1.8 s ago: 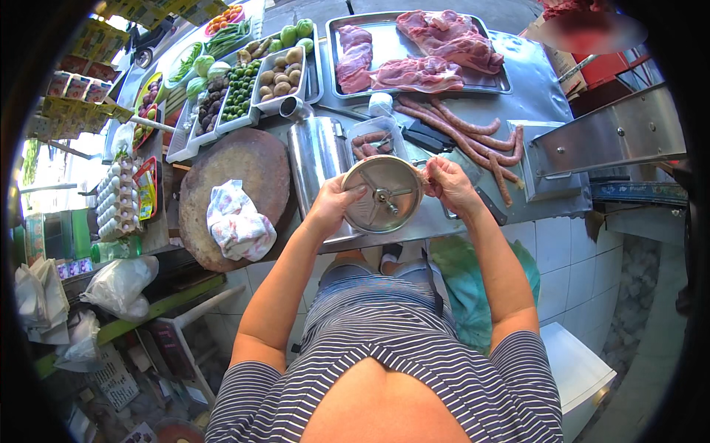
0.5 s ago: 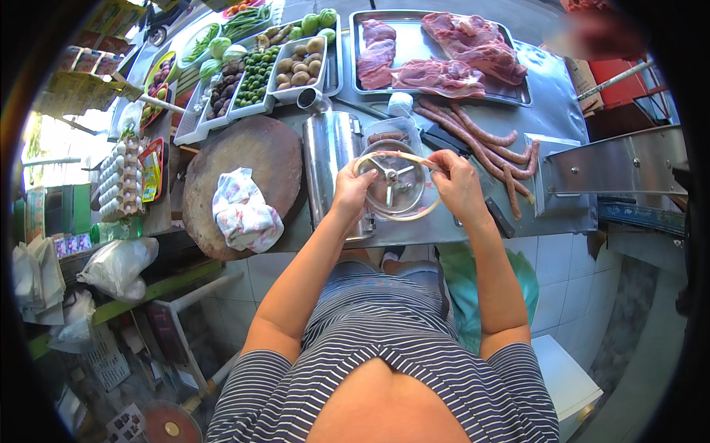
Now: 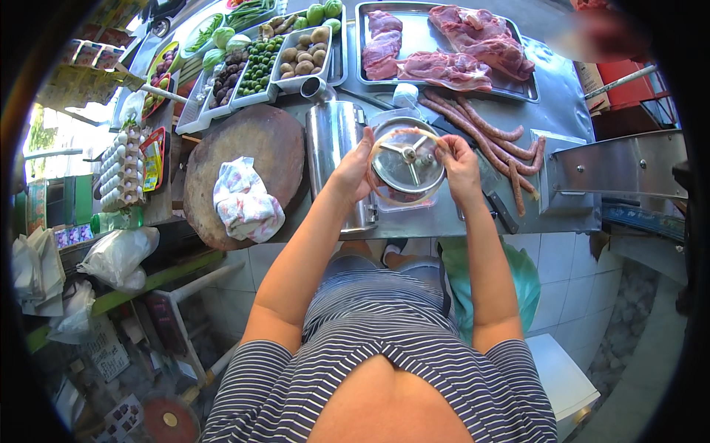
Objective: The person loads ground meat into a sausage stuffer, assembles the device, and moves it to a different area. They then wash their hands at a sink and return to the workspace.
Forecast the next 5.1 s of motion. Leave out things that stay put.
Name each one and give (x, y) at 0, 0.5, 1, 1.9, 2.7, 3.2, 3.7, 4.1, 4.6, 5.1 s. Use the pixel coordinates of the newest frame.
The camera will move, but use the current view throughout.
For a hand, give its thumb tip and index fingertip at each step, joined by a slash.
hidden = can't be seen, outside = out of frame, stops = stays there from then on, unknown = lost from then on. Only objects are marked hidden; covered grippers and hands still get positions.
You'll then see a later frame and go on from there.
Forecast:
round metal piston disc: (407, 161) (355, 132) (324, 131) (311, 186) (365, 175) (375, 160) (377, 157) (371, 143) (372, 127) (362, 166)
pale rubber gasket ring: (406, 166) (449, 144) (440, 245) hidden hidden hidden hidden hidden hidden hidden
left hand: (366, 130)/(393, 137) (334, 143)/(344, 137) (304, 143)/(314, 137) (283, 184)/(292, 174) (366, 163)/(370, 152) (358, 143)/(361, 137) (349, 130)/(357, 125) (338, 125)/(345, 120) (338, 132)/(338, 126) (337, 133)/(350, 136)
right hand: (436, 147)/(436, 142) (487, 124)/(479, 119) (458, 228)/(451, 224) (352, 200)/(366, 184) (375, 166)/(368, 151) (398, 144)/(404, 135) (404, 133)/(408, 128) (411, 141)/(415, 135) (399, 150)/(407, 146) (395, 150)/(398, 144)

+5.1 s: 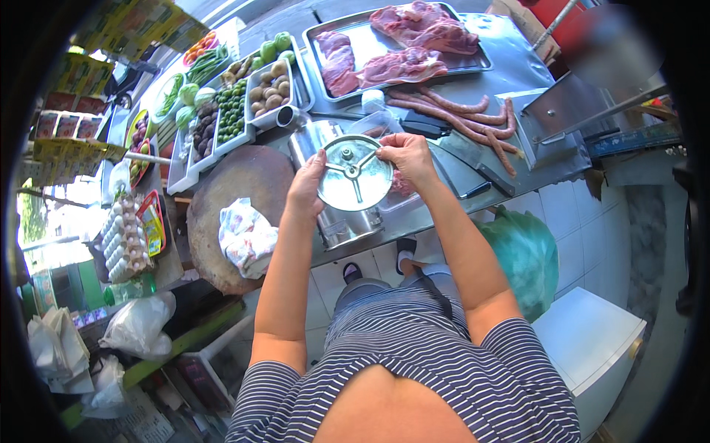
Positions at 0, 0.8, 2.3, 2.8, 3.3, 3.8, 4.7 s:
round metal piston disc: (353, 173) (316, 154) (318, 276) (359, 275) (367, 251) hidden hidden
metal crank handle with black grip: (451, 183) (451, 183) (451, 183) (451, 183) (451, 183) (431, 158) (418, 261)
left hand: (322, 149)/(333, 149) (295, 173)/(300, 167) (295, 265)/(301, 258) (337, 269)/(342, 262) (344, 246)/(352, 235) (330, 209)/(337, 195) (344, 261)/(352, 268)
right hand: (378, 150)/(379, 143) (385, 150)/(388, 150) (422, 157)/(418, 144) (409, 158)/(401, 153) (406, 170)/(401, 164) (441, 170)/(440, 159) (432, 270)/(429, 264)

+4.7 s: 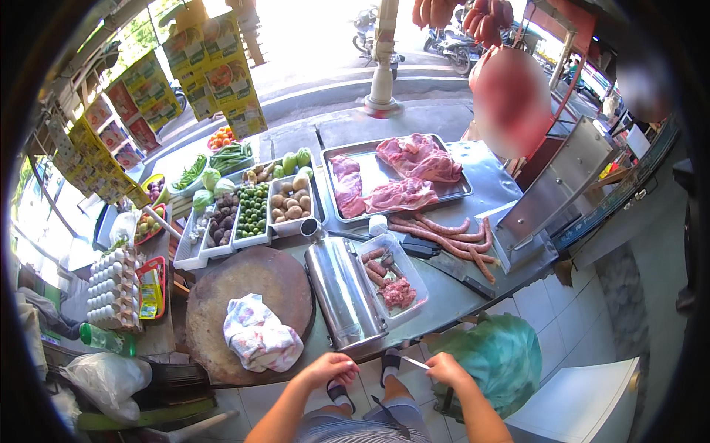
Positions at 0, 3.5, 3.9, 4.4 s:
steel sausage stuffer cylinder: (345, 291) (357, 323) (402, 395) (489, 441)
left hand: (350, 362)/(356, 369) (313, 253)/(303, 245) (340, 324)/(335, 315) (449, 379)/(446, 372)
right hand: (427, 370)/(424, 365) (357, 375)/(358, 381) outside outside

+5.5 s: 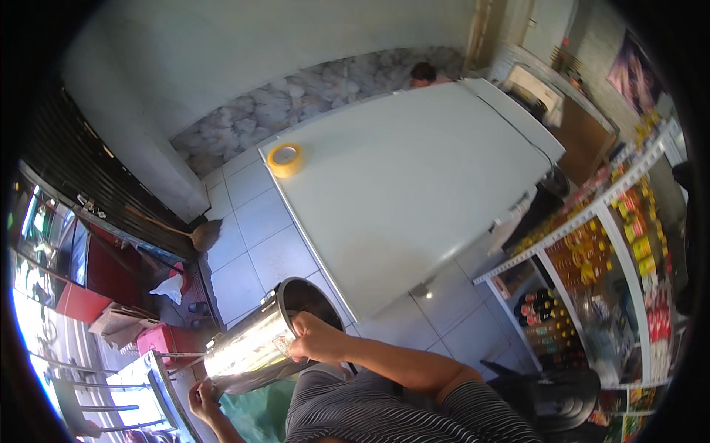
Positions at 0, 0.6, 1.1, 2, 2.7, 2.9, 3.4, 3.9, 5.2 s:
steel sausage stuffer cylinder: (266, 341) (208, 275) (193, 225) (222, 131) (264, 100) (278, 90) (330, 70) (390, 64) (467, 65)
left hand: (202, 383)/(199, 383) (163, 320)/(163, 320) (146, 270)/(145, 271) (184, 152)/(183, 152) (230, 105)/(230, 104) (243, 95)/(242, 94) (304, 70)/(304, 71) (368, 63)/(367, 64) (455, 61)/(453, 61)
right hand: (290, 351)/(298, 349) (209, 266)/(216, 262) (192, 206)/(185, 204) (225, 118)/(226, 119) (265, 90)/(267, 91) (279, 78)/(280, 80) (332, 63)/(335, 65) (394, 61)/(398, 62) (478, 66)/(484, 74)

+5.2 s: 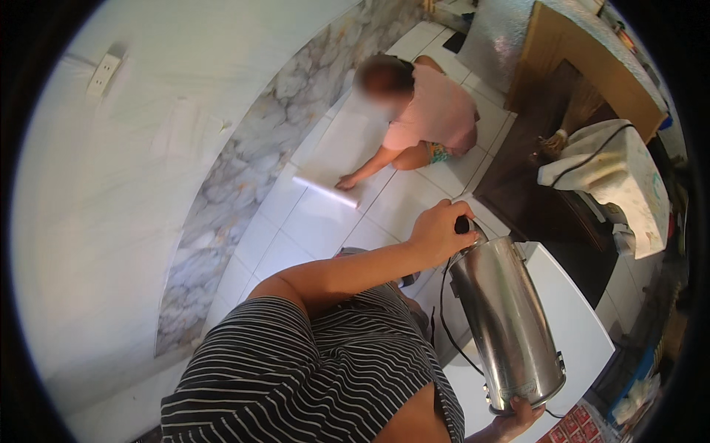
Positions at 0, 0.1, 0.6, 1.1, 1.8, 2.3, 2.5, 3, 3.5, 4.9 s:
steel sausage stuffer cylinder: (507, 322) (506, 318) (465, 313) (432, 286) (431, 280) (412, 257) (412, 258) (409, 255) (404, 245) (408, 241)
left hand: (473, 237)/(467, 219) (466, 238)/(459, 221) (428, 230)/(424, 213) (385, 214)/(378, 200) (386, 206)/(383, 193) (357, 193)/(353, 181) (355, 195)/(350, 182) (352, 195)/(347, 183) (346, 195)/(342, 184) (339, 193)/(332, 182)
right hand: (518, 401)/(532, 378) (522, 395)/(535, 372) (483, 398)/(503, 376) (470, 366)/(491, 339) (463, 363)/(487, 342) (452, 342)/(472, 315) (451, 343)/(474, 316) (455, 339)/(475, 312) (458, 321)/(473, 288) (467, 315)/(487, 290)

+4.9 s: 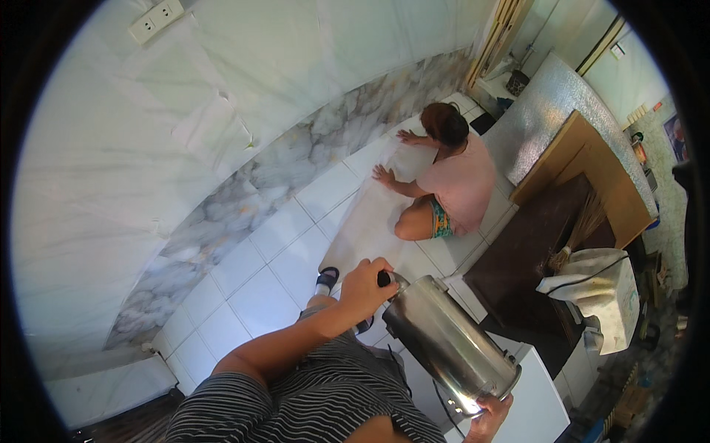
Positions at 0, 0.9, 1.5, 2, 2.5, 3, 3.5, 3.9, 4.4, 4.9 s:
steel sausage stuffer cylinder: (450, 343) (443, 337) (441, 336) (443, 336) (446, 337) (448, 335) (444, 335) (447, 331) stops
left hand: (396, 286)/(387, 271) (384, 281)/(377, 267) (381, 281)/(374, 266) (384, 282)/(377, 268) (387, 282)/(380, 267) (388, 281)/(381, 266) (383, 282)/(375, 267) (382, 278)/(374, 264) (387, 276)/(380, 261) (380, 275)/(372, 261)
right hand: (483, 403)/(497, 383) (480, 398)/(495, 375) (478, 395)/(494, 374) (480, 395)/(494, 374) (482, 394)/(495, 377) (482, 394)/(494, 372) (483, 390)/(495, 369) (480, 388)/(494, 368) (478, 392)/(494, 373) (479, 387)/(492, 366)

